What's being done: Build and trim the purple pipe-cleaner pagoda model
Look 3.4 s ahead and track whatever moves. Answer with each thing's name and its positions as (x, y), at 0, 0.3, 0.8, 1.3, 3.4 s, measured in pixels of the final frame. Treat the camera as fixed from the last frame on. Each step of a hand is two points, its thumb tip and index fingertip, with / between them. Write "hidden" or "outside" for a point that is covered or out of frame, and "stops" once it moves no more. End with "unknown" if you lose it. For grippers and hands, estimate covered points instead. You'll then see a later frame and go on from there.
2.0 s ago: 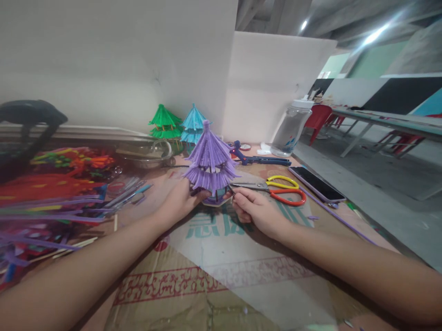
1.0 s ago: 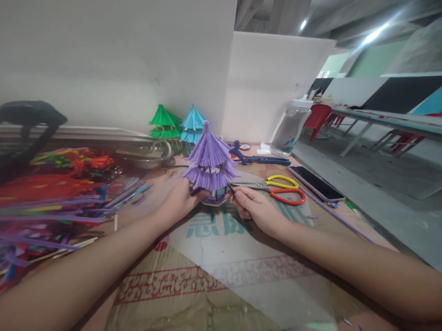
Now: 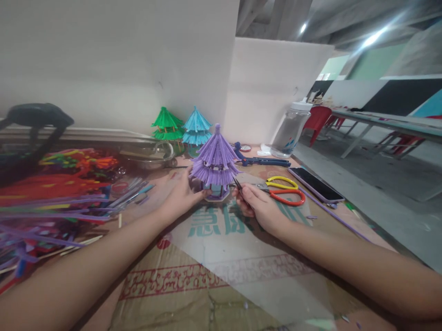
purple pipe-cleaner pagoda: (213, 166) (213, 167) (213, 166) (210, 163) (236, 185)
small black thread snips: (239, 187) (244, 186) (232, 193) (245, 185) hidden
right hand: (241, 187)/(235, 197) (246, 187)/(237, 197) (235, 195)/(229, 205) (248, 184)/(238, 192) unknown

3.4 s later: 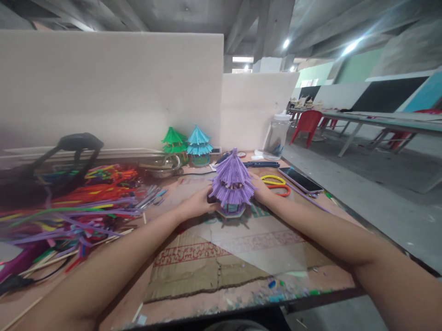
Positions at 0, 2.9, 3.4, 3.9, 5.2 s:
purple pipe-cleaner pagoda: (233, 184) hidden hidden (209, 169) (209, 170)

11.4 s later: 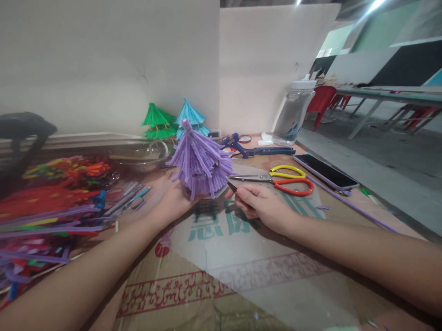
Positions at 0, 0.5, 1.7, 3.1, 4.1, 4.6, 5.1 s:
left hand: (203, 191)/(201, 192) (205, 188)/(203, 181) (205, 188)/(205, 182) (208, 189)/(207, 178) (203, 193)/(200, 188) (204, 194)/(201, 187) (205, 195)/(204, 191)
right hand: (234, 189)/(230, 200) (233, 188)/(230, 198) (236, 184)/(230, 194) (235, 187)/(232, 199) (235, 193)/(225, 191) stops

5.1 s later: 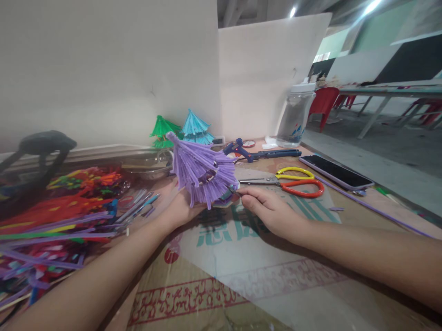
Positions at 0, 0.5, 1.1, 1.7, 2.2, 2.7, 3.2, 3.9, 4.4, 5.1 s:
purple pipe-cleaner pagoda: (202, 172) (203, 171) (203, 172) (208, 166) (211, 164) (207, 162) (207, 164) (206, 165) (208, 165) (212, 166)
small black thread snips: (235, 192) (236, 192) (236, 192) (237, 189) (231, 206) (221, 199) (228, 192) (227, 186) (245, 181) (243, 193)
left hand: (212, 200)/(210, 196) (210, 200)/(208, 194) (212, 200)/(208, 195) (211, 192)/(210, 183) (211, 191)/(206, 175) (210, 189)/(203, 179) (209, 191)/(201, 174) (211, 189)/(205, 175) (209, 189)/(206, 175) (210, 190)/(209, 186)
right hand: (241, 196)/(230, 198) (240, 198)/(230, 196) (240, 197)/(230, 197) (240, 194)/(232, 191) (233, 211)/(228, 206) (222, 204)/(218, 203) (225, 189)/(236, 201) (225, 188)/(226, 195) (227, 187)/(236, 191) (242, 194)/(222, 173)

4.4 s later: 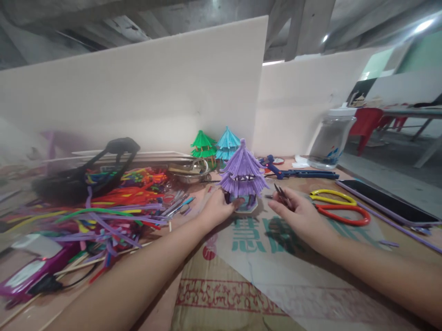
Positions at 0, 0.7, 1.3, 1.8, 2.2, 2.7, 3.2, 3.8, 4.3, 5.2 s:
small black thread snips: (282, 196) (279, 207) (270, 214) (261, 202) (262, 199) (263, 198) (267, 199) (265, 197) stops
left hand: (243, 199)/(240, 186) (243, 200)/(242, 196) (243, 198)/(242, 192) (243, 198)/(240, 191) (244, 199)/(238, 194) (245, 200)/(238, 196) (246, 200)/(237, 182) (244, 201)/(243, 191) stops
right hand: (266, 199)/(272, 205) (277, 208)/(258, 185) (268, 222)/(254, 211) (259, 203)/(262, 211) (263, 198)/(259, 208) (265, 197)/(260, 208) (267, 195)/(263, 205) (265, 196)/(263, 206) stops

